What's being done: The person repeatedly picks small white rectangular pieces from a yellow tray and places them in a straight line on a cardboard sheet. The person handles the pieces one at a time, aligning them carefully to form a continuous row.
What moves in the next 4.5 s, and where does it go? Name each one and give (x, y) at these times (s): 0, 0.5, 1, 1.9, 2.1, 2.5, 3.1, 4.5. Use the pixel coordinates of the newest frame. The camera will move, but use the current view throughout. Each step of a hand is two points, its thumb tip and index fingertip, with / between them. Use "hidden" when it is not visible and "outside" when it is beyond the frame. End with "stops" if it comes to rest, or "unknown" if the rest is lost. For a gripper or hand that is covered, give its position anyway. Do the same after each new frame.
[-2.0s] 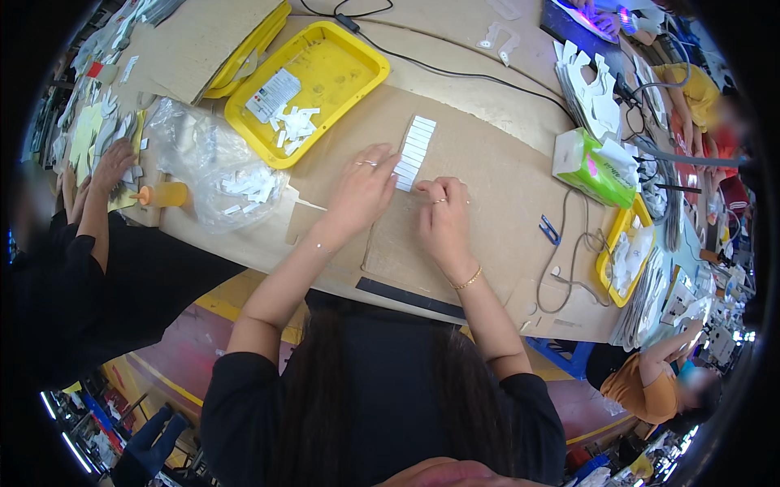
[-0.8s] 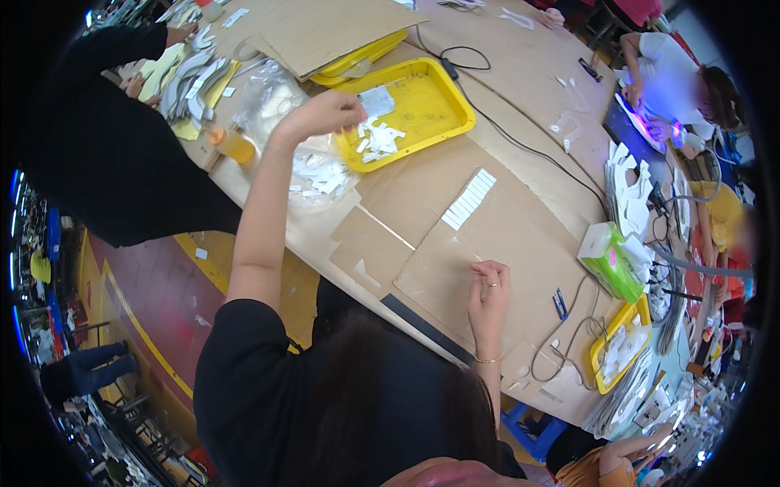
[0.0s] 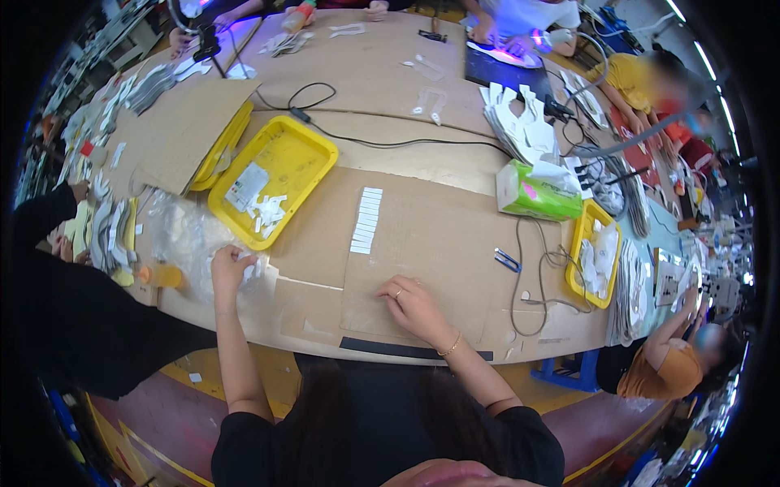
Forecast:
bunch of small white strips: hidden (219, 254) (216, 253) (217, 256) (210, 256) (207, 257) (239, 287) (378, 270)
left hand: (253, 260)/(238, 257) (228, 248)/(226, 255) (224, 244)/(223, 252) (214, 249)/(218, 243) (210, 250)/(217, 244) (203, 245)/(216, 242) (216, 243)/(227, 240) (387, 263)/(392, 270)
right hand: (389, 297)/(383, 295) (384, 299)/(378, 296) (384, 305)/(377, 302) (374, 302)/(366, 301) (375, 303)/(367, 301) (376, 305)/(368, 304) (373, 302)/(367, 299) (394, 273)/(395, 263)

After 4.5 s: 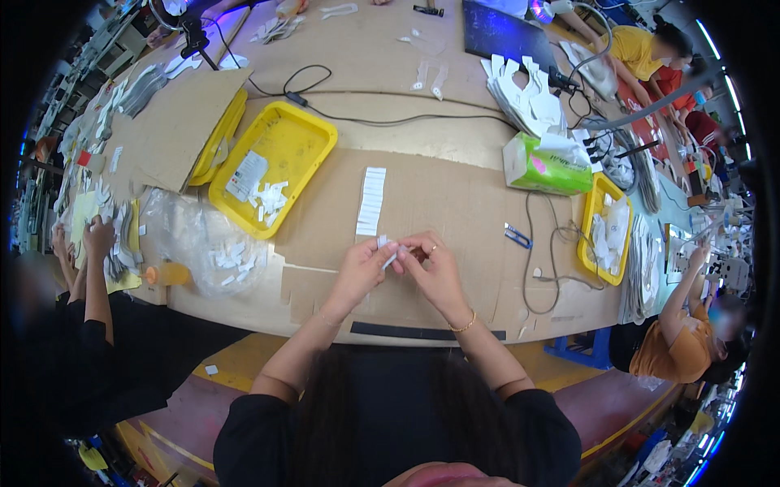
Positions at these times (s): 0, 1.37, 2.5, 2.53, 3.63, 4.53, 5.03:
bunch of small white strips: (385, 252) (387, 261) (381, 262) (381, 256) (383, 258) (391, 295) (395, 339)
small white rectangular piece: hidden (418, 244) (419, 236) (419, 231) (429, 226) (417, 238) (406, 235)
left hand: (394, 244)/(400, 251) (398, 244)/(403, 250) (397, 247)/(396, 250) (398, 245)/(396, 248) (403, 250)/(407, 248) (410, 271)/(418, 286) (413, 311)/(415, 330)
right hand: (402, 254)/(402, 244) (426, 235)/(426, 230) (427, 239)/(425, 230) (427, 236)/(426, 228) (437, 227)/(437, 224) (425, 240)/(426, 237) (415, 240)/(416, 210)

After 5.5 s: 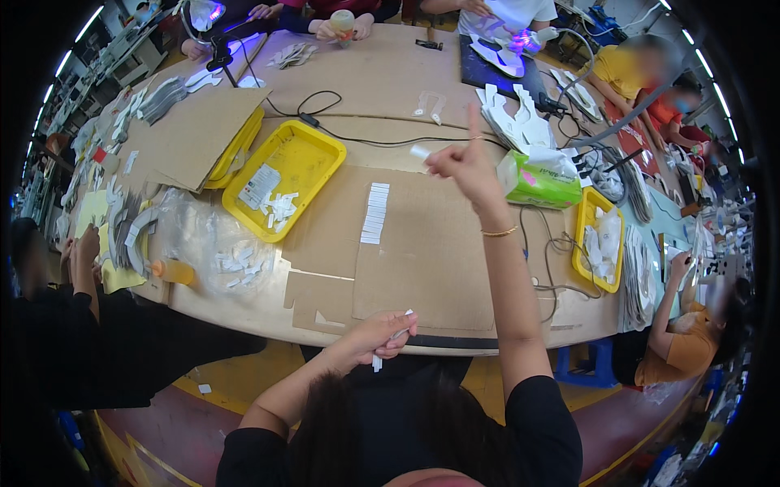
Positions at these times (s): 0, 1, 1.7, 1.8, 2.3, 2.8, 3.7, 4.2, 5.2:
bunch of small white strips: (392, 337) (418, 303) (405, 304) (389, 293) (349, 293) (335, 289) (337, 299) (353, 308) (354, 289)
small white rectangular piece: (420, 152) (426, 204) (407, 216) (405, 215) (387, 96) (434, 238) (447, 244) (452, 240) (398, 255)
left hand: (412, 313)/(410, 332) (438, 283)/(437, 300) (424, 286)/(426, 299) (407, 276)/(412, 287) (362, 274)/(369, 283) (347, 267)/(350, 266) (349, 280)/(344, 272) (366, 292)/(364, 286) (366, 270)/(372, 282)
right hand: (430, 159)/(460, 108) (434, 205)/(435, 204) (416, 211)/(417, 212) (414, 206)/(415, 206) (403, 110)/(454, 56) (442, 239)/(441, 228) (456, 247)/(456, 244) (459, 243)/(461, 231) (407, 252)/(403, 251)

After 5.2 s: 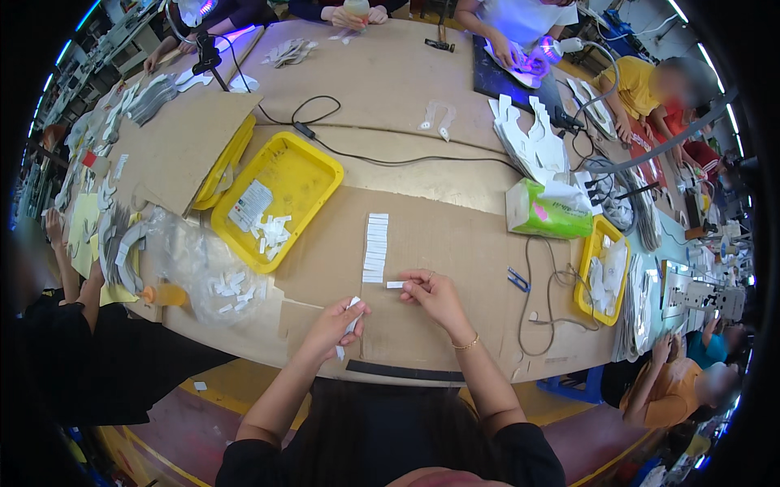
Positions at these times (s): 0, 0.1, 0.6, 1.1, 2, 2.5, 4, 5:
bunch of small white strips: (350, 320) (352, 322) (354, 325) (355, 325) (357, 318) (365, 318) (365, 312) (364, 318)
small white rectangular piece: (396, 285) (396, 286) (396, 290) (397, 292) (378, 288) stops
left hand: (362, 302)/(368, 313) (364, 304)/(371, 315) (362, 301)/(374, 313) (364, 304)/(375, 309) (364, 304)/(366, 297) (375, 306)/(373, 287) (376, 309)/(375, 298) (375, 317)/(373, 295)
right hand: (406, 283)/(401, 280) (407, 284)/(404, 283) (406, 290)/(406, 290) (407, 293)/(406, 293) (382, 284)/(387, 273) (384, 283)/(386, 267) (395, 303)/(397, 305) (388, 292)/(390, 299)

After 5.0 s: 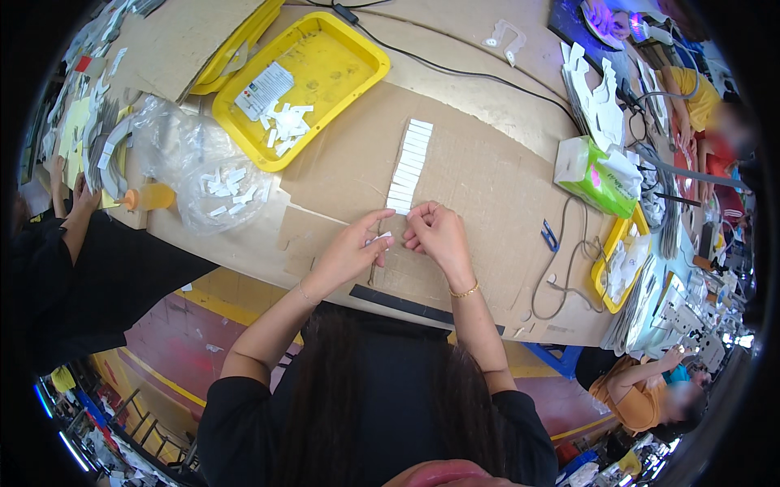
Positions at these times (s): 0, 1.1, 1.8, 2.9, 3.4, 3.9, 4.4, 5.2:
bunch of small white strips: (379, 239) (381, 241) (369, 252) (368, 244) (369, 242) (371, 241) (386, 246) (364, 260)
small white rectangular piece: hidden (398, 238) (404, 239) (395, 218) stops
left hand: (392, 240)/(393, 213) (404, 241)/(396, 237) (390, 225)/(396, 239) (389, 242)/(389, 223) (390, 243)/(392, 218) (393, 242)/(394, 217) (404, 245)/(407, 227) (386, 232)/(390, 245)
right hand: (413, 213)/(412, 221) (412, 235)/(413, 232) (427, 252)/(420, 243) (409, 219)/(409, 227) (409, 217)/(409, 227) (424, 218)/(430, 215) (408, 252)/(406, 252) (417, 248)/(418, 241)

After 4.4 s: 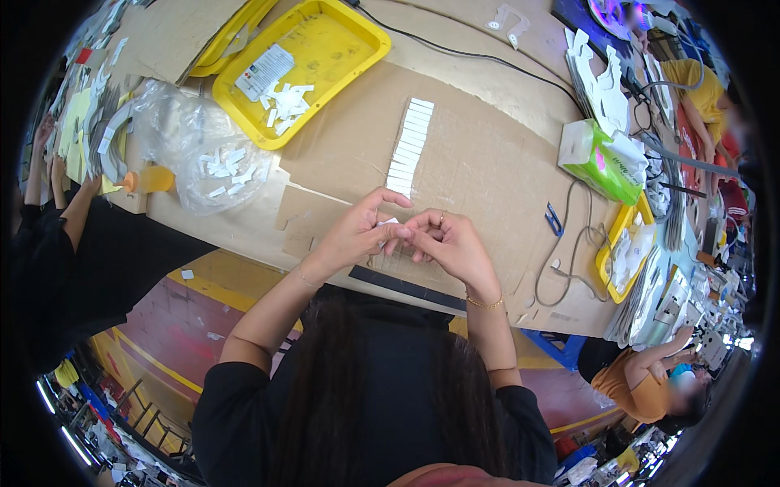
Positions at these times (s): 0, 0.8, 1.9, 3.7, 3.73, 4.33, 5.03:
bunch of small white strips: (386, 225) (364, 240) (370, 234) (367, 245) (367, 245) (370, 242) (381, 237)
small white rectangular piece: hidden (400, 223) (394, 203) stops
left hand: (405, 224)/(408, 206) (386, 211)/(390, 224) (388, 234)/(389, 210) (384, 246)/(382, 228) (385, 246)/(383, 228) (387, 246)/(389, 216) (399, 250)/(400, 203)
right hand: (409, 231)/(406, 232) (418, 227)/(419, 220) (407, 205)/(407, 213) (400, 214)/(401, 218) (401, 215)/(402, 219) (405, 211)/(405, 217) (402, 231)/(403, 227)

